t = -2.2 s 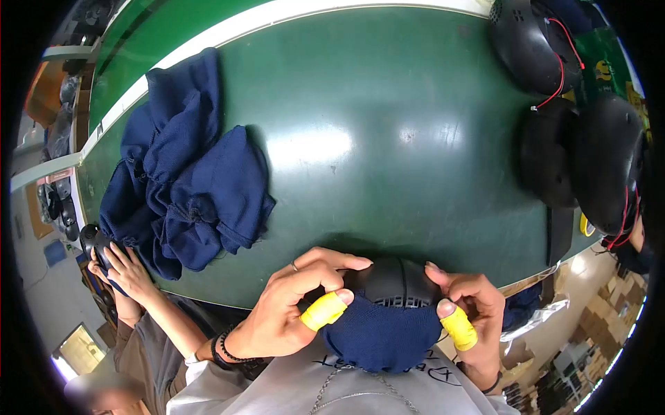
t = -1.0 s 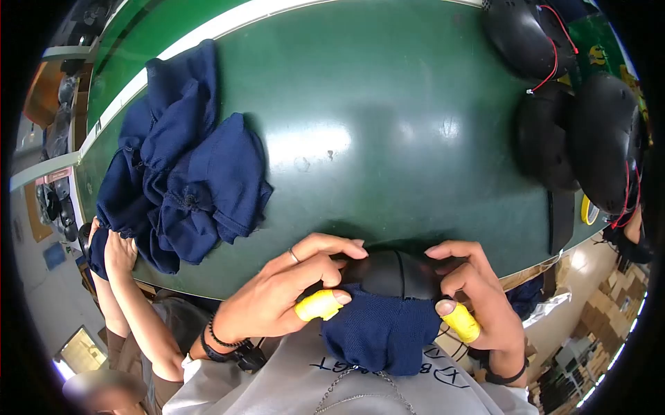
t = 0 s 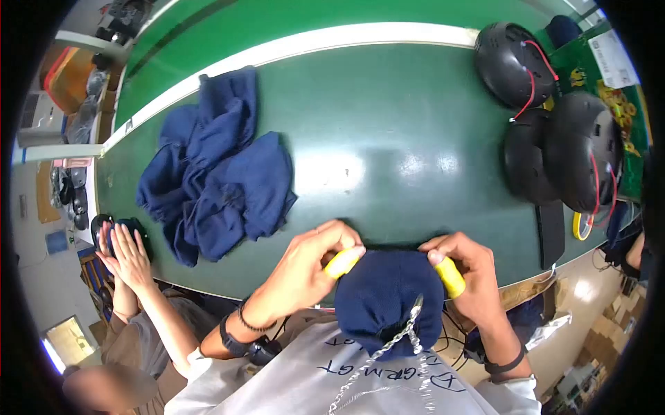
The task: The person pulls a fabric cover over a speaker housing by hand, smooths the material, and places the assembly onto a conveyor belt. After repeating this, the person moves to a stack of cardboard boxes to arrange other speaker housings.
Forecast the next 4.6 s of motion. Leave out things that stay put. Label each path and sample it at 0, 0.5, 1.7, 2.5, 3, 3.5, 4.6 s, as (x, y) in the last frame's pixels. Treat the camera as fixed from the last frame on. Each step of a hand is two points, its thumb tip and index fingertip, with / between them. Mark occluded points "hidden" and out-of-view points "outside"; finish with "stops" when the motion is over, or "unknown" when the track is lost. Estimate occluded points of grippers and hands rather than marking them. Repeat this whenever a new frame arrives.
black round speaker housing: (390, 298) (390, 337) (388, 301) (387, 300) (392, 312) (388, 323) (388, 324)
navy fabric cover: (390, 296) (393, 304) (394, 273) (395, 273) (398, 268) (398, 275) (398, 276)
left hand: (359, 254)/(349, 255) (331, 327)/(361, 252) (367, 323)/(387, 243) (356, 302)/(390, 247) (355, 288)/(390, 247) (368, 331)/(380, 263) (365, 312)/(388, 264)
right hand: (431, 255)/(435, 258) (431, 360)/(434, 269) (445, 329)/(404, 245) (453, 316)/(406, 244) (453, 305)/(410, 243) (423, 349)/(419, 263) (433, 338)/(414, 260)

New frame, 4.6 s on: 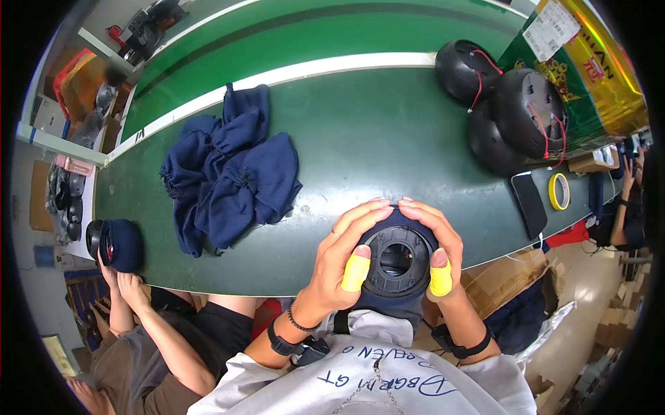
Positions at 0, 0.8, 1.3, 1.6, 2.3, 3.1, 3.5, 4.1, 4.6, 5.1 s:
black round speaker housing: (396, 257) (399, 236) (423, 290) (444, 308) (399, 287) outside outside stops
navy fabric cover: (396, 219) (397, 287) (413, 332) (427, 344) (398, 334) outside outside stops
black round speaker housing: (467, 72) (467, 72) (467, 72) (467, 72) (467, 72) (467, 72) (468, 70) (347, 197) (365, 250) (365, 250)
navy fabric cover: (255, 185) (255, 185) (255, 185) (255, 185) (255, 185) (255, 185) (255, 185) (255, 185) (255, 185) (237, 187)
left hand: (373, 248)/(386, 210) (371, 217)/(338, 211) (362, 211)/(331, 210) (360, 214)/(348, 184) (350, 230)/(349, 195) (323, 235)/(314, 202) (322, 237)/(318, 203) (300, 204)/(278, 158) (320, 200)/(331, 180) (218, 206)/(204, 195)
right hand: (440, 256)/(407, 209) (432, 218)/(456, 211) (443, 214)/(457, 220) (455, 213)/(467, 222) (448, 219)/(418, 219) (334, 33)/outside (450, 62)/(471, 50) (397, 183)/(386, 180) (381, 294)/(434, 224) (362, 296)/(431, 221)

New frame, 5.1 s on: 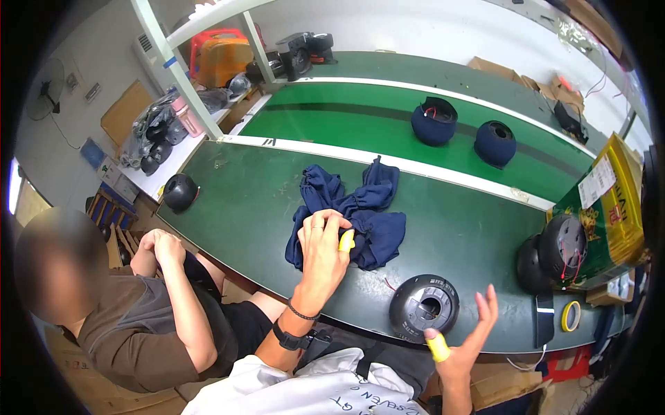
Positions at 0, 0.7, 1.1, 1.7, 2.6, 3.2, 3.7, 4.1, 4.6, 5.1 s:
navy fabric cover: (351, 230) (437, 285) (443, 278) (440, 289) (427, 320) (418, 346) (419, 367) (412, 395) (441, 361) (448, 356)
left hand: (347, 236)/(345, 224) (424, 357)/(417, 275) (430, 297)/(430, 267) (412, 295)/(424, 255) (419, 301)/(423, 279) (407, 280)/(421, 290) (395, 367)/(393, 360) (377, 391)/(395, 397) (418, 323)/(436, 314) (415, 325)/(424, 297)
right hand: (421, 332)/(482, 295) (459, 291)/(481, 271) (436, 310)/(462, 265) (461, 307)/(478, 278) (450, 324)/(446, 286) (498, 331)/(454, 323) (451, 387)/(449, 379) (451, 410)/(443, 401) (460, 377)/(450, 370) (458, 350)/(444, 341)

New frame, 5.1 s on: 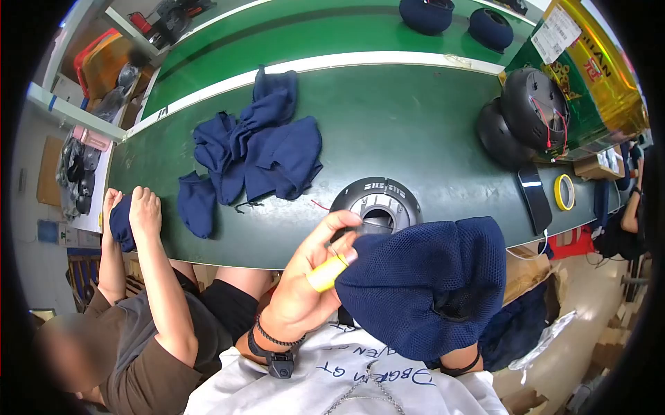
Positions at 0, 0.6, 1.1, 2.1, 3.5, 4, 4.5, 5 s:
black round speaker housing: (376, 213) (376, 213) (376, 213) (381, 248) (384, 253) (385, 247) (388, 214) (390, 196)
navy fabric cover: (426, 285) (374, 325) (351, 305) (381, 317) (383, 312) (384, 310) (391, 274) (391, 243)
left hand: (352, 264)/(357, 216) (338, 354)/(364, 318) (327, 344)/(342, 338) (346, 333)/(353, 325) (341, 318)/(356, 304) (350, 292)/(348, 280) (355, 258)/(346, 238) (358, 220)/(348, 213)
right hand: (432, 283)/(408, 273) (427, 374)/(409, 348) (392, 336)/(381, 314) (409, 323)/(418, 307) (411, 311)/(411, 298) (415, 300)/(420, 289) (427, 269)/(437, 257) (426, 238)/(443, 228)

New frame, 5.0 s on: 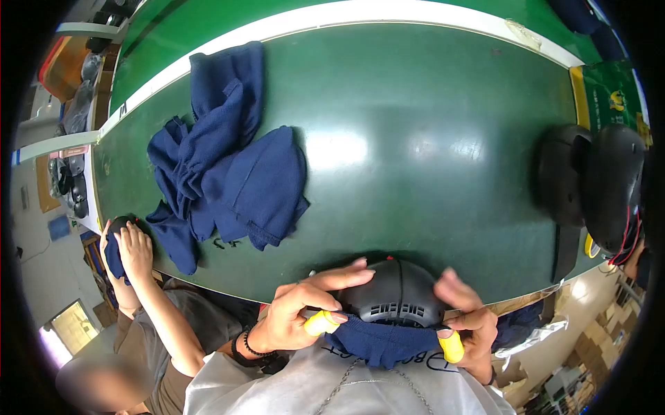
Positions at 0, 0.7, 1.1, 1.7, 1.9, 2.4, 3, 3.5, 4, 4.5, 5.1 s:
black round speaker housing: (393, 296) (396, 292) (388, 310) (365, 360) (361, 353) (354, 364) (363, 344) (354, 365) (349, 380) (353, 363) (371, 353)
navy fabric cover: (383, 341) (388, 334) (387, 313) (365, 348) (362, 336) (356, 341) (365, 359) (357, 329) (353, 348) (357, 326) (387, 320)
left hand: (348, 319)/(337, 304) (353, 301)/(343, 288) (351, 274)/(346, 269) (285, 362)/(321, 301) (315, 365)/(352, 287) (307, 360)/(351, 288) (315, 332)/(348, 268) (332, 370)/(343, 297) (325, 377)/(341, 297) (326, 342)/(354, 280) (325, 355)/(337, 293)
right hand: (428, 327)/(451, 320) (447, 307)/(457, 304) (441, 286)/(451, 287) (418, 384)/(412, 317) (379, 385)/(383, 300) (376, 382)/(374, 297) (399, 325)/(377, 276) (394, 379)/(401, 288) (397, 393)/(396, 303) (402, 363)/(388, 278) (408, 348)/(425, 291)

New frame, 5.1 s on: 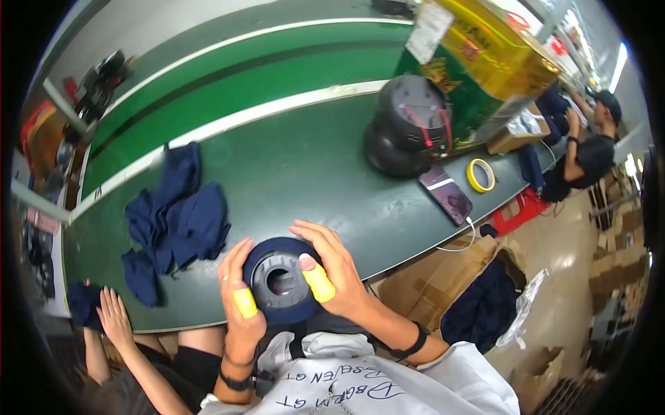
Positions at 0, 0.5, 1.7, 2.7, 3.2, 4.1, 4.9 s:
black round speaker housing: (281, 280) (286, 239) (289, 238) (231, 46) stops
navy fabric cover: (281, 248) (307, 237) (298, 274) (233, 57) stops
black round speaker housing: (414, 112) (414, 112) (414, 112) (387, 139) (276, 246) (282, 266) (253, 281)
left hand: (244, 280)/(247, 245) (221, 277)/(235, 266) (250, 254)/(255, 240) (314, 93)/(312, 49) (234, 231)/(246, 210) (215, 248)/(187, 232) (175, 215)/(167, 203)
right hand: (300, 258)/(299, 226) (304, 285)/(325, 254) (326, 234)/(326, 212) (423, 174)/(416, 146) (312, 257)/(316, 218) (299, 308)/(311, 230) (222, 278)/(230, 216)

